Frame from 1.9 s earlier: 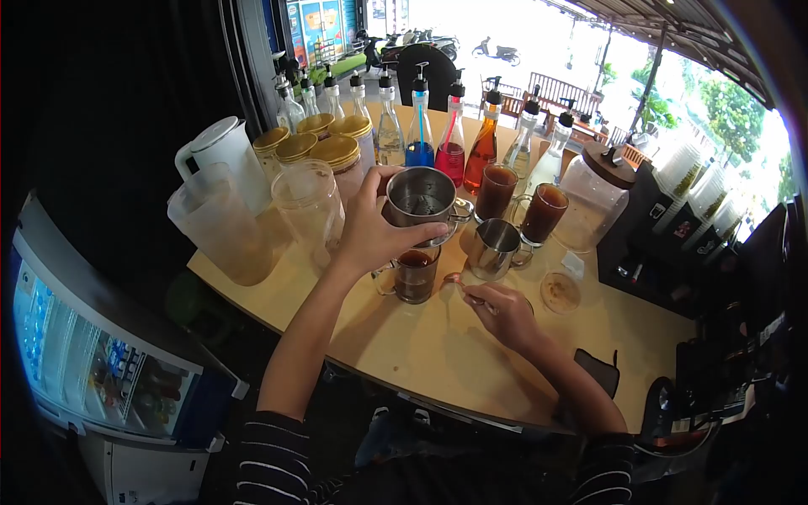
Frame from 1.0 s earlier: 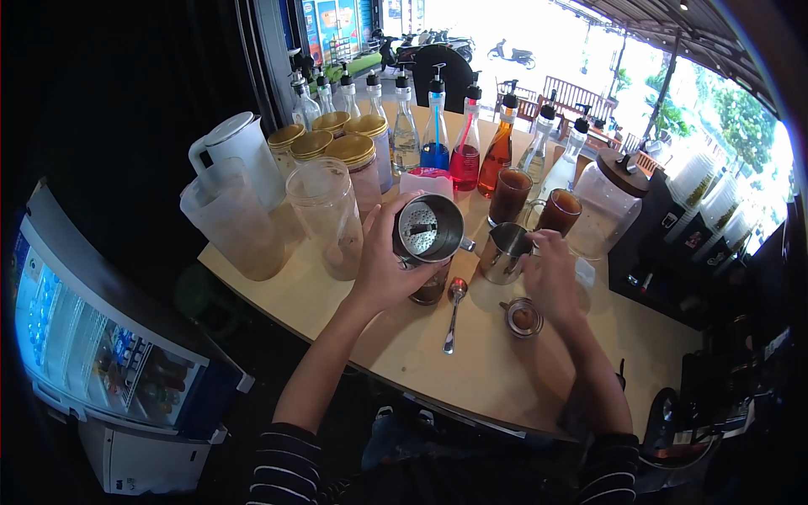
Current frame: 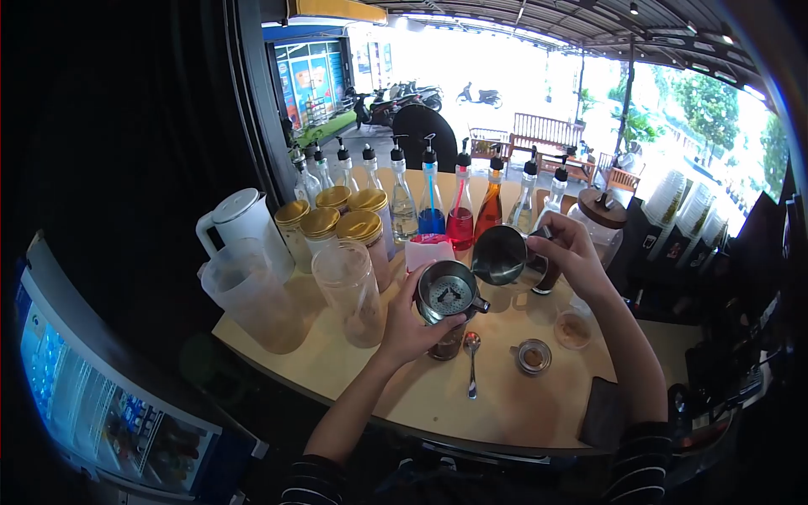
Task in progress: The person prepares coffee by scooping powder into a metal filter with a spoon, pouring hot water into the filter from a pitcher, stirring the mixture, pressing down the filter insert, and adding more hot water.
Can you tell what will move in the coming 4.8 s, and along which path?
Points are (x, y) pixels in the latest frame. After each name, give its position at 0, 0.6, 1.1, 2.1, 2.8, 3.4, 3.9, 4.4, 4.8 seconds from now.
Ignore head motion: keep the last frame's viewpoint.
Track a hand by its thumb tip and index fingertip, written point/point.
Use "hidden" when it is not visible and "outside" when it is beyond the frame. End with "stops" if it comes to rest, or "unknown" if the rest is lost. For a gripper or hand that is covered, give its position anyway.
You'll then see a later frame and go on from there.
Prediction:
stainless steel pitcher: (506, 256) (468, 230) (466, 229) (474, 234) (464, 232) (477, 235) (508, 257) (518, 311) (514, 313)
left hand: (465, 319)/(435, 264) (462, 314)/(440, 262) (462, 313)/(441, 261) (452, 319)/(434, 265) (458, 316)/(436, 261) (468, 314)/(444, 262) (451, 308)/(430, 255) (452, 309)/(428, 256) (462, 313)/(435, 261)
right hand: (528, 238)/(534, 238) (484, 217)/(495, 220) (480, 219)/(493, 223) (489, 223)/(505, 226) (480, 223)/(489, 224) (489, 226)/(501, 224) (525, 244)/(538, 249) (536, 301)/(540, 309) (534, 308)/(534, 317)

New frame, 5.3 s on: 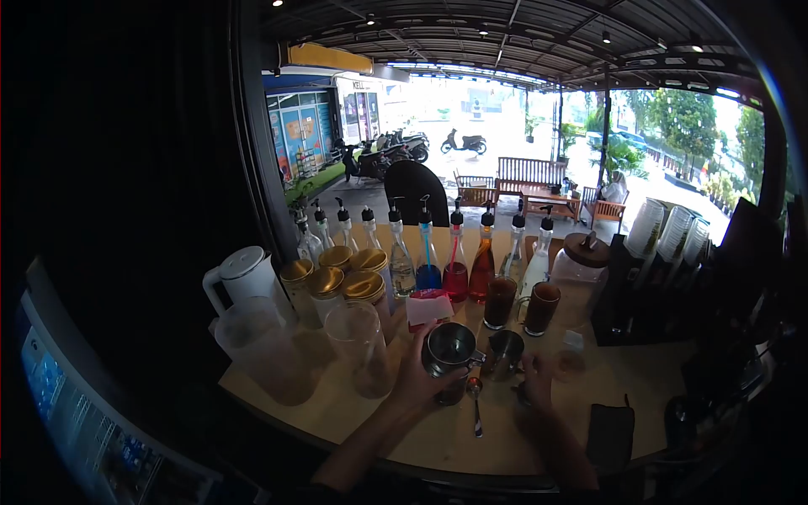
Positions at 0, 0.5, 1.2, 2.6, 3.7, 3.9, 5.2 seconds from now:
clear plastic powder container: (360, 347) (360, 347) (369, 347) (360, 351) (371, 345) stops
white plastic scoop spoon: hidden hidden (382, 359) hidden (361, 348) (375, 337) (483, 325)
left hand: (467, 371)/(437, 319) (374, 381)/(333, 358) (375, 373)/(345, 335) (372, 377)/(339, 336) (378, 379)/(345, 337) (386, 383)/(358, 342) (399, 391)/(385, 357)
right hand: (525, 353)/(524, 358) (522, 357)/(527, 356) (402, 341)/(402, 334) (363, 358)/(359, 360) (383, 344)/(377, 342) (402, 337)/(392, 336) (501, 338)/(497, 329)

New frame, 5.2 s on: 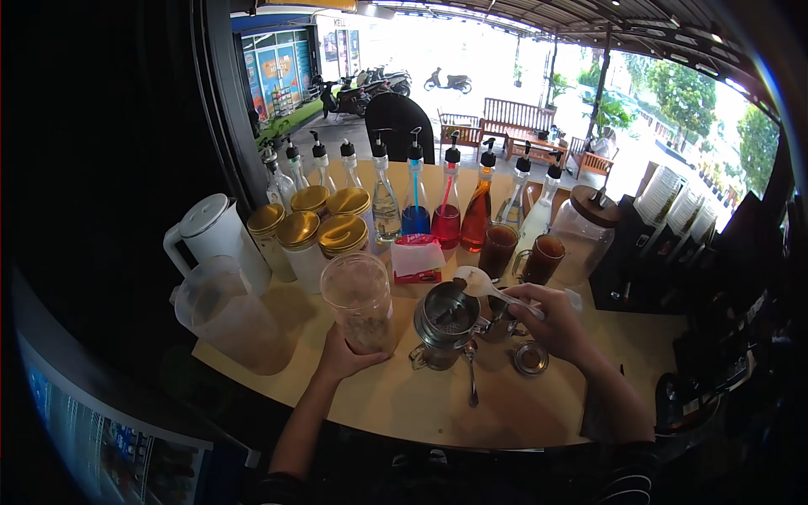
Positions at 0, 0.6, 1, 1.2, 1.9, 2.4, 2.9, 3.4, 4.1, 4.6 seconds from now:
stainless steel pitcher: (497, 319) (497, 319) (497, 319) (497, 319) hidden hidden (506, 314) (508, 319) (508, 311) (514, 282)
white plastic scoop spoon: (490, 289) (493, 291) (496, 307) (486, 314) (395, 281) hidden hidden hidden hidden hidden
left hand: (387, 357)/(370, 317) (385, 354)/(371, 316) (386, 357)/(369, 316) (386, 358)/(368, 314) (385, 362)/(358, 311) (378, 351)/(341, 302) (411, 348)/(392, 326) (470, 345)/(438, 282) (468, 345)/(437, 295) (472, 343)/(435, 297)
right hand: (511, 307)/(505, 295) (514, 311)/(506, 298) (519, 329)/(507, 309) (510, 339)/(497, 315) (439, 300)/(428, 288) (448, 300)/(428, 272) (520, 305)/(521, 292) (523, 316)/(525, 325) (534, 306)/(531, 311) (547, 264)/(550, 266)

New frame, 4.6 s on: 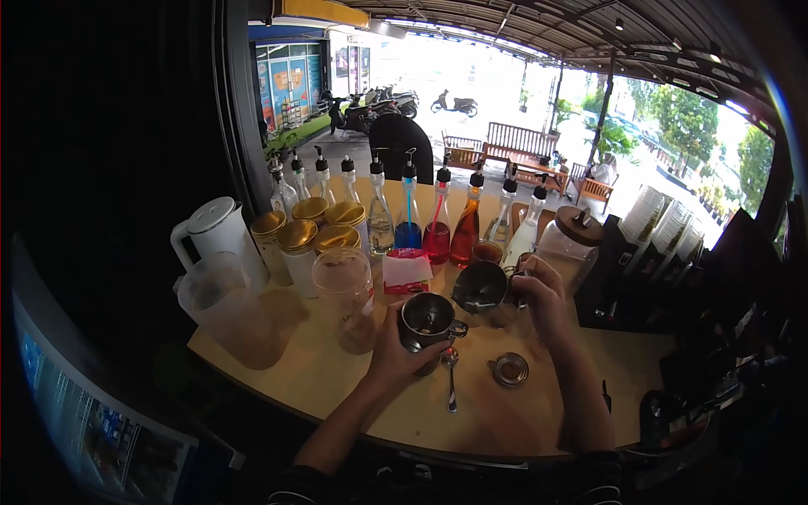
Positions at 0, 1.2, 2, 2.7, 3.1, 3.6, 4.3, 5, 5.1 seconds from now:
metal spoon: (452, 380) (452, 380) (452, 380) (452, 380) (452, 380) (452, 380) (452, 380) (472, 343) (492, 324)
stainless steel pitcher: (486, 288) (454, 282) (455, 280) (461, 275) (456, 275) (490, 281) (475, 308) stops
right hand: (519, 273)/(522, 275) (469, 265)/(488, 262) (464, 267)/(477, 259) (469, 264)/(482, 256) (461, 264)/(478, 256) (508, 266)/(519, 270) (500, 303)/(503, 307) (472, 358)/(479, 358) (495, 337)/(500, 336)

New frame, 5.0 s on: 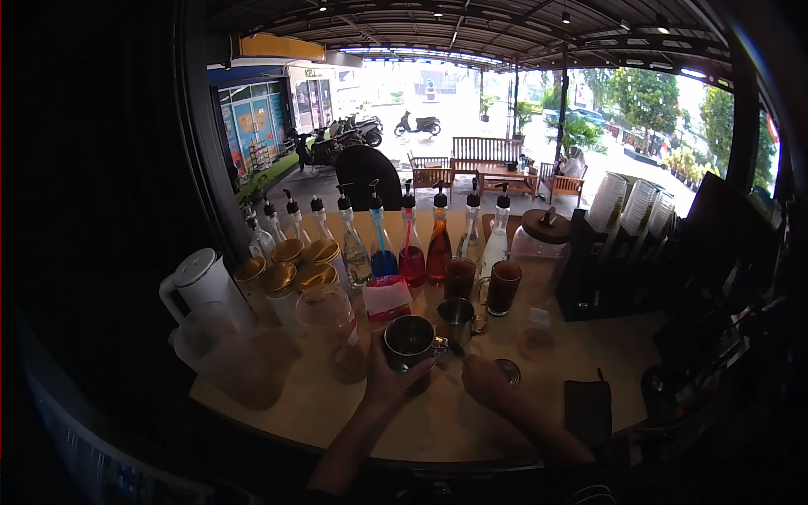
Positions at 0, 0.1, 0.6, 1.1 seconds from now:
metal spoon: (460, 356) (473, 335) (418, 330) hidden
right hand: (461, 370)/(469, 369) (478, 346)/(483, 345) (441, 344)/(427, 323) (431, 342)/(419, 328)

